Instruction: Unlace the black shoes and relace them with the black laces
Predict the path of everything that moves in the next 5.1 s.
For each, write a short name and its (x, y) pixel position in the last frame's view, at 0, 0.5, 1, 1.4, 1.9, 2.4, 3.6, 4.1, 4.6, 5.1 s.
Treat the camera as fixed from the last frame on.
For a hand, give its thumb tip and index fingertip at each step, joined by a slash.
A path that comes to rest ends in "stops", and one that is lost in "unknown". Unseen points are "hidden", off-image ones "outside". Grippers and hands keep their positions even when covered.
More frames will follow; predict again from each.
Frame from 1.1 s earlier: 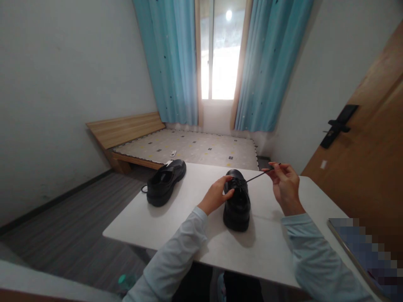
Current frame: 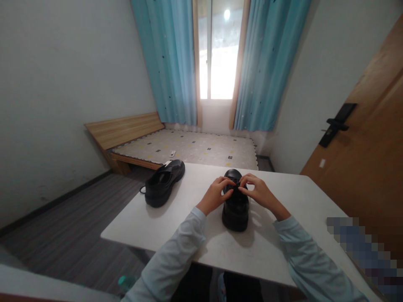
black shoelace: (236, 186) (239, 185) (246, 189) (243, 188) (237, 186) (237, 186) (240, 184) (241, 182) (237, 186) (236, 186)
left hand: (232, 191)/(236, 186) (232, 191)/(237, 185) (233, 192)/(237, 186) (233, 192)/(237, 186) (234, 192)/(237, 185) (236, 189)/(237, 184) (234, 189)/(236, 186) (236, 184)/(233, 184) (219, 171)/(218, 173) (221, 179)/(220, 176)
right hand: (240, 188)/(242, 189) (246, 187)/(247, 187) (267, 170)/(269, 171) (250, 179)/(251, 177) (241, 189)/(238, 185) (240, 188)/(238, 187) (244, 181)/(244, 182) (249, 176)/(252, 176) (256, 171)/(258, 172) (250, 175)/(253, 177)

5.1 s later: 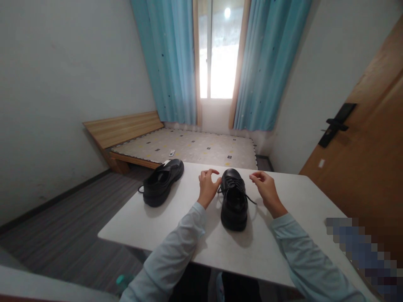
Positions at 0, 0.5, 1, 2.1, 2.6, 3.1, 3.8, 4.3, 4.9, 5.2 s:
black shoelace: (234, 185) (235, 184) (236, 184) (237, 184) (238, 183) (237, 184) (239, 181) (240, 179) (231, 183) (231, 182)
left hand: (220, 179)/(219, 175) (232, 181)/(231, 181) (233, 182)/(231, 182) (234, 184)/(232, 182) (234, 184)/(232, 182) (233, 184)/(231, 183) (232, 185)/(230, 184) (232, 185)/(230, 184) (232, 182)/(231, 182) (231, 180)/(230, 181)
right hand: (249, 174)/(252, 177) (238, 182)/(241, 182) (237, 182)/(240, 184) (238, 184)/(241, 175) (242, 180)/(242, 178) (242, 184)/(243, 184) (251, 173)/(255, 176) (252, 173)/(256, 170) (232, 192)/(231, 178) (233, 192)/(232, 178)

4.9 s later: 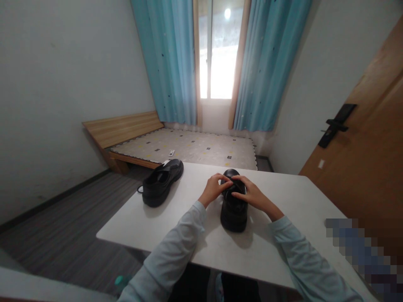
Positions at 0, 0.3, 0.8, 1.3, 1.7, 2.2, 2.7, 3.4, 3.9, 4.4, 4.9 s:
left hand: (232, 182)/(230, 183) (231, 180)/(230, 181) (232, 179)/(231, 182) (234, 184)/(228, 178) (231, 181)/(227, 178) (226, 185)/(226, 181) (219, 176)/(219, 172) (218, 171)/(217, 169) (223, 178)/(223, 180) (230, 180)/(229, 183) (235, 192)/(233, 179)
right hand: (232, 193)/(231, 179) (232, 192)/(232, 179) (233, 193)/(232, 180) (233, 193)/(232, 179) (233, 193)/(232, 179) (233, 193)/(232, 179) (234, 193)/(233, 179) (235, 192)/(237, 181) (236, 189)/(236, 180) (241, 182)/(240, 182) (240, 182)/(242, 184)

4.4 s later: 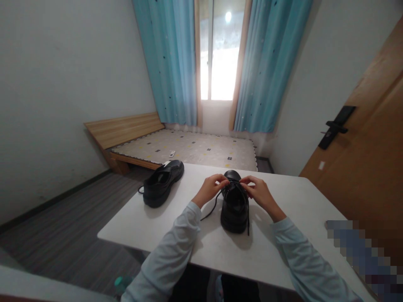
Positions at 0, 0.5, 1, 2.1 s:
left hand: (229, 182)/(229, 184) (235, 194)/(233, 180) stops
right hand: (240, 183)/(240, 184) (239, 183)/(242, 185) (242, 181)/(243, 184) (243, 181)/(246, 176)

